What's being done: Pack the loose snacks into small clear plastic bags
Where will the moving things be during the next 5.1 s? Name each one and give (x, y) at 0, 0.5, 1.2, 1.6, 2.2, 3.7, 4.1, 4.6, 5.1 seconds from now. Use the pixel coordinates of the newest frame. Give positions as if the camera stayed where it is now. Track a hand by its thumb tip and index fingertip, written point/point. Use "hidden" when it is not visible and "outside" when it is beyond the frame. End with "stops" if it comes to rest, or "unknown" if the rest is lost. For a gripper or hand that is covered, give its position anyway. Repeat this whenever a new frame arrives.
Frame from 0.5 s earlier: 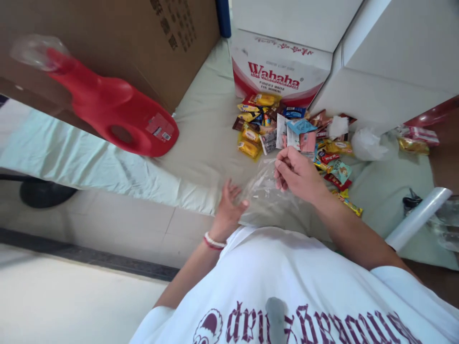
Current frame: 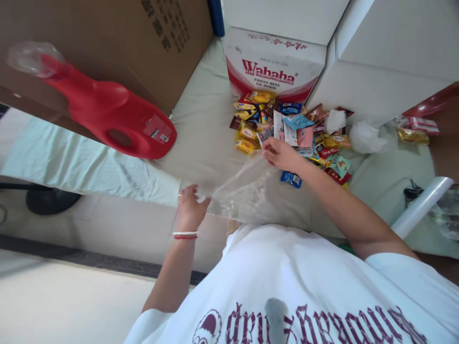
clear plastic bag: (244, 191) (243, 184) (250, 189) (251, 190) (252, 187) (247, 188) (237, 188) (235, 193) (243, 191)
yellow wrapped cake: (246, 146) (246, 146) (246, 146) (246, 146) (247, 146) (245, 190) (245, 190) (240, 192) (244, 191)
left hand: (213, 199)/(209, 192) (237, 192)/(236, 176) (246, 198)/(254, 189) (245, 195)/(248, 182) (243, 207)/(235, 183) (223, 185)/(207, 171) (223, 188)/(219, 188) (216, 193)/(217, 192) (215, 187)/(212, 189)
right hand: (260, 152)/(266, 151) (257, 203)/(255, 200) (279, 195)/(273, 187) (273, 214)/(261, 209) (258, 153)/(259, 146) (260, 169)/(258, 164) (247, 175)/(243, 176) (257, 198)/(244, 192) (229, 173)/(229, 170)

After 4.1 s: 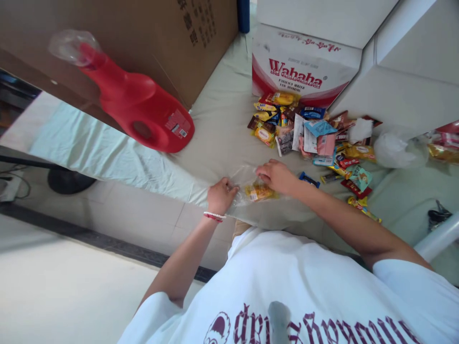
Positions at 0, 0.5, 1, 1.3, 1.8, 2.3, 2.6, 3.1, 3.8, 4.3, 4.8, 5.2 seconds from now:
clear plastic bag: (251, 189) (249, 195) (256, 193) (242, 193) (263, 195) (262, 198) (259, 205) (269, 210) (312, 189) (426, 160) (434, 138) (428, 143)
yellow wrapped cake: (260, 192) (254, 195) (257, 193) (247, 193) (259, 191) (262, 194) (261, 202) (269, 206) (311, 188) (426, 160) (434, 138) (430, 143)
left hand: (236, 187)/(232, 188) (230, 192)/(230, 191) (230, 186)/(225, 188) (229, 184)/(226, 186) (240, 191)/(242, 185) (250, 194)/(254, 190) (249, 191)/(250, 189) (263, 202)/(254, 191) (286, 221)/(298, 216) (257, 200)/(259, 198) stops
right hand: (263, 177)/(258, 178) (271, 203)/(258, 195) (244, 174)/(244, 170) (246, 188)/(242, 188) (245, 214)/(238, 205) (273, 192)/(267, 192) (271, 219)/(263, 218) (288, 210)/(289, 207) (327, 196)/(327, 192) (446, 148)/(443, 149) outside (356, 132)/(356, 129)

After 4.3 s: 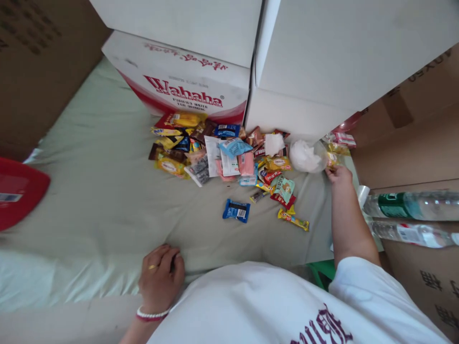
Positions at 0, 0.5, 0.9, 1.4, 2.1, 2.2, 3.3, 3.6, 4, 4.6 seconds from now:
clear plastic bag: (330, 159) (330, 141) (325, 147) stops
yellow wrapped cake: (330, 159) (330, 141) (326, 147) stops
clear plastic bag: hidden hidden (271, 144) (223, 235) (219, 241) (211, 246) (229, 245) (248, 243) (222, 242) (195, 241)
left hand: (178, 255)/(180, 251) (178, 252)/(179, 249) (175, 259)/(178, 255) (216, 238)/(218, 236) (205, 247)/(209, 248) (208, 248)/(210, 249) (207, 256)/(214, 257) (245, 259)/(247, 237) (179, 265)/(181, 262) (151, 237)/(156, 243)
right hand: (338, 148)/(337, 149) (343, 137)/(343, 137) (268, 148)/(269, 145) (227, 252)/(220, 251) (228, 237)/(225, 228) (221, 244)/(215, 238) (257, 219)/(259, 217) (251, 215)/(251, 214) (260, 213)/(265, 212) (221, 230)/(226, 222)

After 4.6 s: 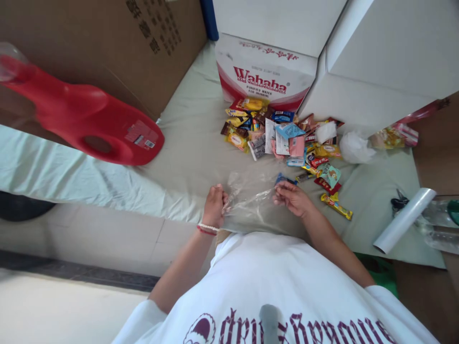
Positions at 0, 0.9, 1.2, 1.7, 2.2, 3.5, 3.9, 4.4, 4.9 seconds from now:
clear plastic bag: (252, 196) (263, 196) (255, 196) (247, 201) (246, 203) (237, 208) (236, 203) (231, 210) (246, 196)
pink snack packet: (296, 146) (294, 146) (284, 155) (249, 197) (249, 197) (242, 197) (248, 193) (242, 204) (246, 199)
pink snack packet: (278, 153) (278, 153) (278, 153) (278, 153) (275, 171) (243, 196) (249, 192) (242, 202) (247, 195)
left hand: (226, 183)/(224, 191) (236, 205)/(241, 193) (240, 208)/(230, 186) (216, 205)/(209, 192) (203, 217)/(220, 209) (203, 227)/(215, 222) (210, 232)/(215, 230) (200, 226)/(205, 226) (218, 184)/(219, 183)
right hand: (274, 191)/(275, 190) (296, 148)/(301, 149) (286, 162)/(286, 158) (268, 170)/(270, 161) (285, 172)/(285, 171) (246, 204)/(246, 191) (248, 201)/(252, 193) (261, 238)/(258, 235) (280, 192)/(283, 196)

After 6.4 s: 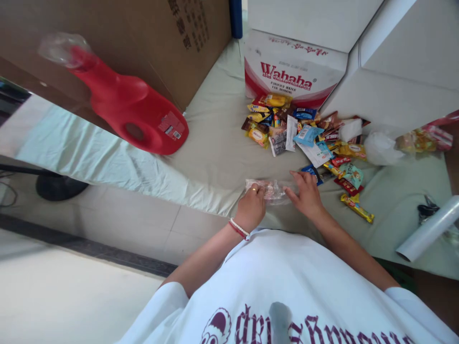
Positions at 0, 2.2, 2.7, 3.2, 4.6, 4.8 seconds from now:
clear plastic bag: (271, 191) (451, 138) (444, 147) stops
pink snack packet: (267, 191) hidden (444, 147) stops
pink snack packet: (268, 189) hidden (445, 146) stops
clear plastic bag: hidden hidden (346, 131) (318, 155) (301, 189) (305, 181)
stack of folded plastic bags: (351, 130) (351, 130) (349, 129) (289, 161) stops
left hand: (262, 197)/(266, 189) (249, 202)/(247, 202) (247, 208)/(245, 206) (292, 185)/(296, 186) (299, 182)/(295, 185) (293, 177)/(289, 180)
right hand: (288, 190)/(286, 182) (452, 119)/(435, 122) (349, 132)/(350, 133) unknown

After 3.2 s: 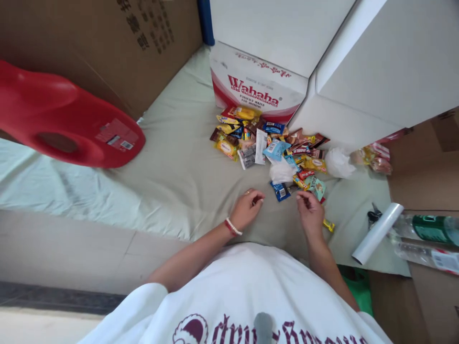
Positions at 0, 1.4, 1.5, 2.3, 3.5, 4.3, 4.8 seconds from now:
clear plastic bag: (285, 170) (267, 206) (271, 197) (266, 203) (279, 202) (265, 200) (263, 201)
left hand: (261, 200)/(264, 201) (265, 199)/(262, 202) (259, 194)/(256, 196) (252, 200)/(254, 201) (276, 200)/(275, 201) (263, 203)/(261, 204) (259, 200)/(254, 198)

